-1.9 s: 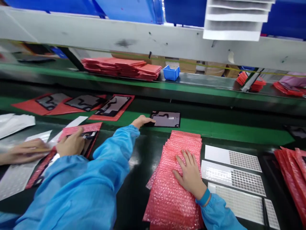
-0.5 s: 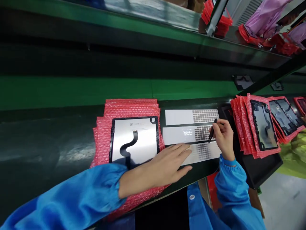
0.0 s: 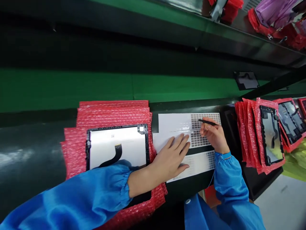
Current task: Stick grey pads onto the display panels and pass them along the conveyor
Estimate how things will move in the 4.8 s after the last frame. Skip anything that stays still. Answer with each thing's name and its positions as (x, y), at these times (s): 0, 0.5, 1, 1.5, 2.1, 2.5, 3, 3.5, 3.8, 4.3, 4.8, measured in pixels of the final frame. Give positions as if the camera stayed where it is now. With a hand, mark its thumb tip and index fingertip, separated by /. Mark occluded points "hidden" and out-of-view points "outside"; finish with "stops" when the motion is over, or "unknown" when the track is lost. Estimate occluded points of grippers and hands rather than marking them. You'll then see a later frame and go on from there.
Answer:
black tweezers: (208, 123) (208, 123) (203, 111) (201, 111) (200, 110) (201, 109) (193, 116) (161, 136) (161, 141) stops
left hand: (189, 165)/(189, 144) (191, 161)/(191, 140) (185, 150)/(184, 130) (184, 151)/(184, 131) (184, 149)/(183, 130) (184, 149)/(183, 130) (177, 171)/(172, 155) (142, 170)/(149, 156) (143, 170)/(147, 157) (144, 170)/(147, 156) (145, 170)/(148, 152)
right hand: (206, 124)/(202, 120) (207, 124)/(209, 117) (202, 110)/(198, 113) (195, 111)/(194, 114) (196, 110)/(194, 113) (196, 109)/(195, 113) (193, 114)/(190, 117) (159, 136)/(157, 139) (158, 141)/(156, 143) (155, 141)/(155, 144) (155, 141)/(154, 144)

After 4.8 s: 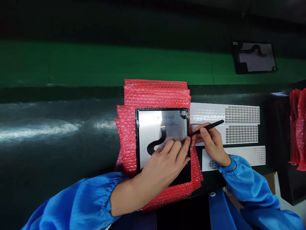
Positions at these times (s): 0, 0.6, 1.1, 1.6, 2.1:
black tweezers: (207, 128) (236, 154) (228, 159) (229, 155) (228, 155)
left hand: (186, 155)/(188, 137) (191, 159)/(190, 140) (201, 188)/(207, 165) (201, 187)/(207, 165) (200, 186)/(207, 164)
right hand: (200, 128)/(196, 130) (227, 154)/(222, 150) (220, 160)/(216, 158) (221, 156)/(218, 156) (222, 155)/(219, 155)

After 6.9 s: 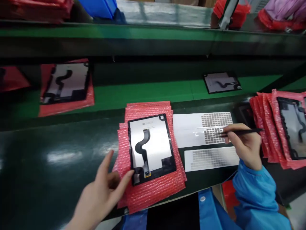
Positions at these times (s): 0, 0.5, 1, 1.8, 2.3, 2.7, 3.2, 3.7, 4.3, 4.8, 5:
black tweezers: (241, 132) (214, 111) (215, 110) (205, 113) (179, 122) (179, 123) (178, 122) (212, 126) (204, 159) stops
left hand: (131, 174)/(115, 147) (201, 141)/(200, 125) (202, 140)/(199, 122) (196, 158)/(191, 142) (173, 155)/(171, 139) (173, 155)/(170, 138) (174, 154)/(169, 135) (173, 152)/(167, 134) (193, 199)/(193, 165) (191, 201)/(193, 166) (190, 202)/(193, 166)
right hand: (228, 135)/(227, 132) (210, 109)/(210, 111) (210, 109)/(210, 111) (204, 110)/(203, 114) (174, 121)/(177, 125) (174, 122)/(176, 126) (173, 122)/(175, 125) (210, 125)/(209, 126) (199, 160)/(196, 160) stops

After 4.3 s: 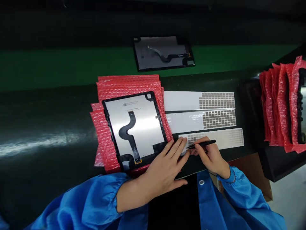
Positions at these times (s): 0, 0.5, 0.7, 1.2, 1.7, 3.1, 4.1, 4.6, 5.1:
black tweezers: (202, 144) (202, 145) (202, 144) (202, 142) (203, 140) (116, 104) (117, 100) (186, 108) (187, 108)
pink bubble wrap bag: (135, 128) (135, 128) (135, 128) (135, 128) (135, 128) (135, 128) (135, 128) (130, 141) (131, 139)
left hand: (189, 181)/(189, 150) (186, 183)/(189, 151) (186, 184)/(189, 150) (184, 183)/(189, 150) (184, 183)/(190, 150) (147, 153)/(148, 134) (136, 155)/(135, 137) (98, 130)/(107, 135) (98, 121)/(106, 125)
right hand: (196, 145)/(193, 145) (195, 145)/(194, 144) (195, 144)/(194, 144) (194, 144)/(195, 144) (198, 139)/(199, 141) (103, 105)/(118, 110) (104, 93)/(121, 101) (182, 104)/(184, 107) (184, 105)/(184, 108)

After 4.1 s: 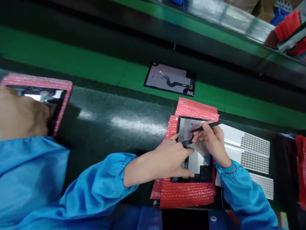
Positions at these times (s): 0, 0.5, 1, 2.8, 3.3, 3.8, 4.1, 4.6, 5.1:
display panel with flex cable: (194, 150) (193, 150) (200, 150) (203, 77) (203, 77) (203, 77) (203, 77) (203, 77) hidden
display panel with flex cable: (171, 79) (171, 79) (171, 79) hidden (134, 59) (169, 140) (189, 149) (188, 146) (188, 146)
black tweezers: (206, 127) (235, 144) (234, 144) hidden hidden (289, 177) (268, 161) (257, 138) (256, 137)
pink bubble wrap bag: (193, 155) (195, 158) (203, 158) (226, 93) stops
left hand: (190, 171)/(188, 153) (172, 139)/(171, 143) (178, 134)/(177, 137) unknown
right hand: (205, 122)/(203, 127) (236, 141)/(231, 141) (236, 142)/(229, 142) unknown

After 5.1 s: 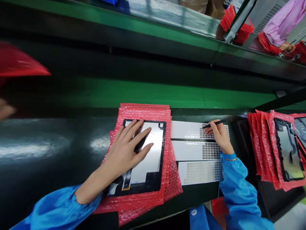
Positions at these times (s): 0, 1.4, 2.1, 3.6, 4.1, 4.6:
black tweezers: (213, 124) (211, 126) (177, 137) stops
left hand: (150, 145)/(154, 128) (187, 165)/(184, 145) (164, 174)/(162, 151) (164, 173)/(162, 147) stops
right hand: (211, 122)/(210, 124) (211, 122)/(209, 126) (173, 135)/(174, 138) stops

